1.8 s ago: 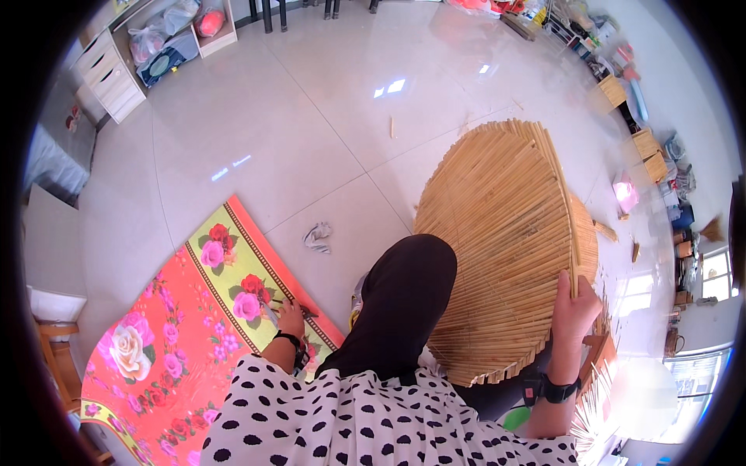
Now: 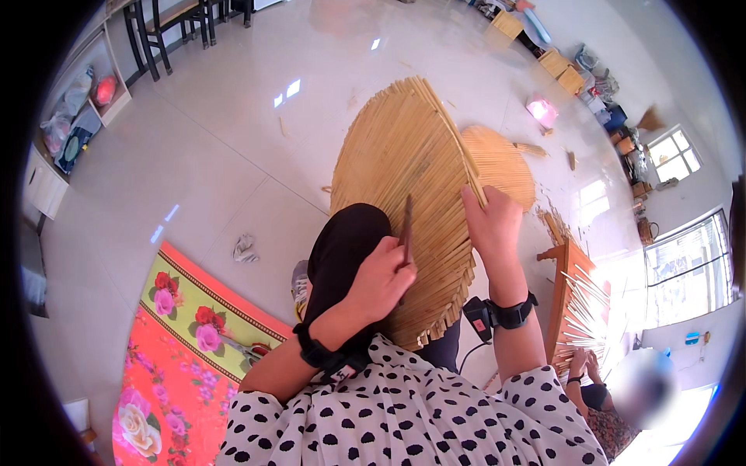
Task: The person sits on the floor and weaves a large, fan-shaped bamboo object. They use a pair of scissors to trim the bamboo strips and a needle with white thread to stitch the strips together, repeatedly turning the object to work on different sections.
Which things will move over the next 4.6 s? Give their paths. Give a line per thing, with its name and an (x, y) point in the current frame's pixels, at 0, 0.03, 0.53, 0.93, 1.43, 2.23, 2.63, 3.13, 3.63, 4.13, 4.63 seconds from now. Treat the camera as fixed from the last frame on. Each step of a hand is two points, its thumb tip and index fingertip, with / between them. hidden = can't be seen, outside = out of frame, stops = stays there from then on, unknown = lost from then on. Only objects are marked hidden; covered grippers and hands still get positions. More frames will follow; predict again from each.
large round bamboo-strip mat: (408, 198) (407, 198) (406, 196) (407, 196) (413, 202) (447, 199) (447, 199) (447, 199) (426, 198) (425, 177) (442, 185)
dark-handled pliers: (407, 231) (411, 233) (439, 225) (443, 225) (357, 196) (235, 328) (273, 329) (273, 329) (273, 329) hidden hidden
needle with white thread: hidden hidden hidden hidden (358, 143) (492, 162) (404, 255) (392, 272) (80, 270) (442, 202) (440, 143)
left hand: (412, 267)/(409, 264) (416, 268)/(413, 265) (439, 263)/(429, 255) (444, 259)/(433, 253) (366, 240)/(356, 238) (251, 322)/(245, 329) (269, 268)/(269, 252) (417, 269)/(425, 257) (74, 266)/(74, 266) (438, 207)/(437, 193) (453, 161)/(455, 164)
right hand: (467, 189)/(479, 203) (467, 189)/(479, 203) (469, 190)/(481, 205) (467, 189)/(478, 205) (470, 188)/(484, 200) (513, 188)/(503, 187) (430, 263)/(430, 258) (447, 254)/(453, 237) (458, 215)/(475, 196) (456, 217)/(475, 197) (449, 219)/(466, 202)

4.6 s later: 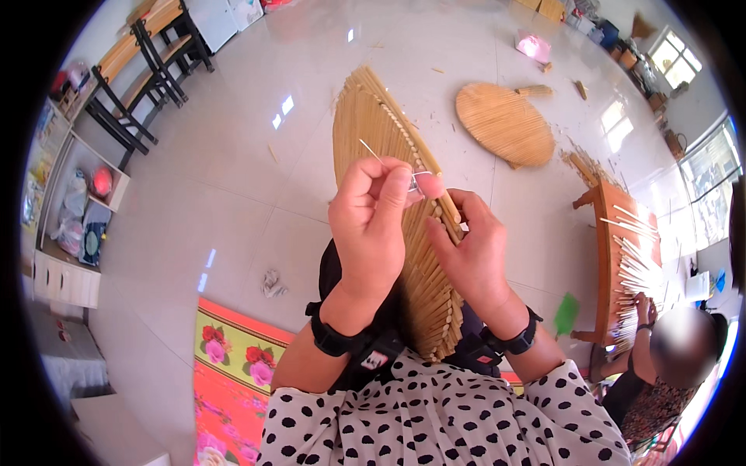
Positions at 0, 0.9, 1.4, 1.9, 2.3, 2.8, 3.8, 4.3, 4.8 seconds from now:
large round bamboo-strip mat: (402, 192) (364, 198) (360, 198) (365, 194) (371, 193) (382, 184) (370, 211) (374, 198) (380, 193)
needle with white thread: (372, 151) (250, 226) (213, 214) (236, 234) (235, 235) (290, 225) (252, 241) (344, 232) (417, 220)
left hand: (394, 167)/(401, 168) (249, 229)/(254, 230) (230, 234)/(236, 244) (234, 228)/(237, 236) (230, 228)/(236, 239) (277, 206)/(279, 211) (244, 224)/(245, 213) (353, 225)/(343, 220) (397, 244)/(386, 239)
right hand: (430, 222)/(446, 195) (349, 322)/(346, 266) (350, 318)/(345, 266) (357, 317)/(350, 264) (366, 308)/(363, 256) (363, 303)/(376, 235) (432, 230)/(451, 206) (441, 219)/(458, 220) (459, 218)/(473, 230)

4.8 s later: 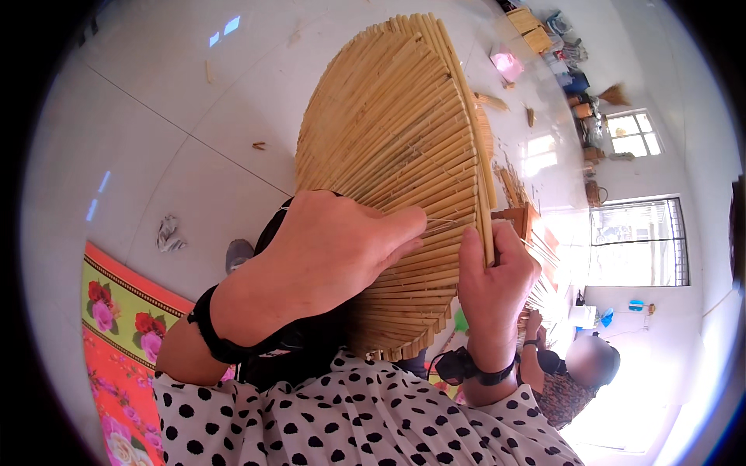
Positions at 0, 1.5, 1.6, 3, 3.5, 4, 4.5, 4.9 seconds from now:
large round bamboo-strip mat: (399, 175) (399, 174) (398, 173) (332, 191) (313, 189) (317, 184) stops
needle with white thread: (436, 224) (436, 225) (435, 225) (277, 258) hidden hidden hidden hidden
left hand: (397, 244)/(389, 236) (390, 247)/(412, 231) (389, 246)/(411, 232) (255, 265)/(271, 253) (209, 285)/(213, 272) (215, 283)/(223, 268) (222, 286)/(234, 263) (223, 289)/(236, 269)
right hand: (469, 231)/(480, 247) (465, 234)/(475, 249) (464, 234)/(475, 248) (332, 336)/(354, 272) (315, 341)/(315, 295) (322, 342)/(323, 281) (319, 344)/(324, 275) (321, 334)/(328, 283)

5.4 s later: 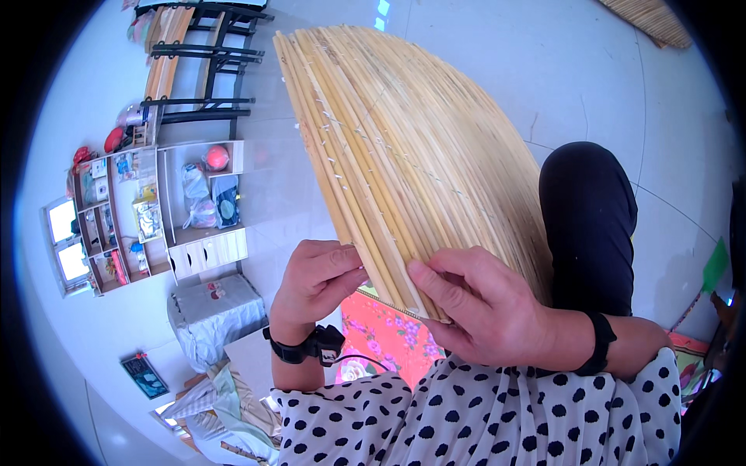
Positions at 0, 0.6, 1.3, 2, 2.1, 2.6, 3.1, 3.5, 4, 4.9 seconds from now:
large round bamboo-strip mat: (411, 167) (415, 165) (440, 146) (447, 126) (447, 126) (444, 132) (400, 157) (405, 161) (406, 158) (404, 151)
needle with white thread: hidden hidden (431, 220) (426, 209) (426, 209) (419, 208) (378, 238) hidden hidden hidden
left hand: (368, 271)/(378, 253) (361, 270)/(378, 247) (402, 236)/(409, 222) (405, 226)/(409, 210) (405, 224)/(408, 209) (395, 230)/(401, 212) (358, 244)/(369, 234) (358, 256)/(362, 247) (367, 253)/(376, 238) (394, 237)/(405, 226)
right hand: (432, 304)/(416, 269) (440, 304)/(422, 263) (509, 274)/(502, 209) (517, 280)/(531, 202) (517, 281)/(531, 202) (506, 285)/(517, 212) (441, 303)/(421, 254) (438, 302)/(415, 257) (429, 300)/(413, 260) (422, 294)/(448, 251)

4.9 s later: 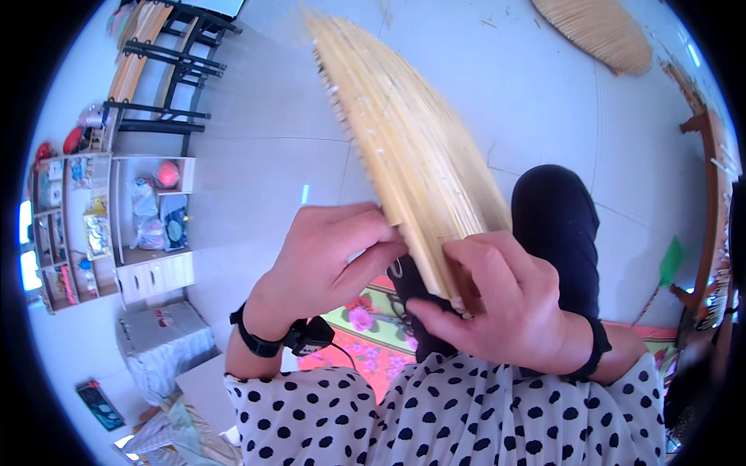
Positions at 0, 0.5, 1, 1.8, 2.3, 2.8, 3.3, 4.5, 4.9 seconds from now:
large round bamboo-strip mat: (410, 163) (453, 144) (456, 130) (452, 117) (442, 115) (451, 128) (469, 131) stops
needle with white thread: hidden hidden hidden hidden hidden (492, 204) (455, 205) (496, 198) (483, 204)
left hand: (394, 248)/(408, 236) (454, 222)/(458, 219) (467, 216)/(471, 212) (471, 207)/(466, 210) (481, 214)/(464, 239) (465, 215)/(457, 227) (413, 213)/(424, 206) (446, 220)/(441, 213) (454, 227)/(446, 218)
right hand: (425, 303)/(455, 258) (484, 239)/(513, 239) (500, 221)/(540, 228) (516, 206)/(548, 236) (518, 199)/(551, 236) (505, 206)/(542, 235) (534, 197)/(569, 240) (543, 194)/(579, 239) (543, 197)/(576, 240)

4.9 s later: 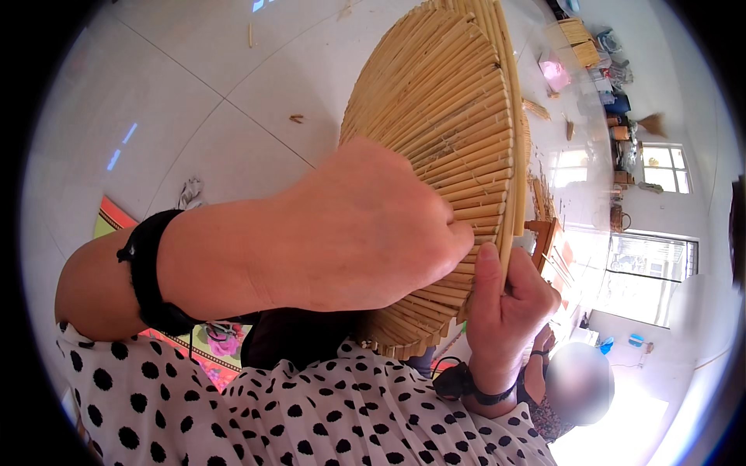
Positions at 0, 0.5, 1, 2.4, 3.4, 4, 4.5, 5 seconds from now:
needle with white thread: (452, 238) (428, 237) (422, 239) hidden hidden hidden hidden hidden
left hand: (407, 248)/(412, 239) (377, 233)/(391, 228) (388, 236)/(409, 230) (372, 248)/(395, 240) (362, 245)/(388, 238) (384, 251)/(410, 238) (361, 247)/(382, 229) (369, 232)/(401, 226)
right hand: (481, 247)/(494, 285) (455, 241)/(478, 280) (434, 305)/(457, 273) (420, 339)/(456, 273) (413, 341)/(451, 272) (419, 340)/(452, 270) (412, 344)/(452, 265) (409, 345)/(449, 269)

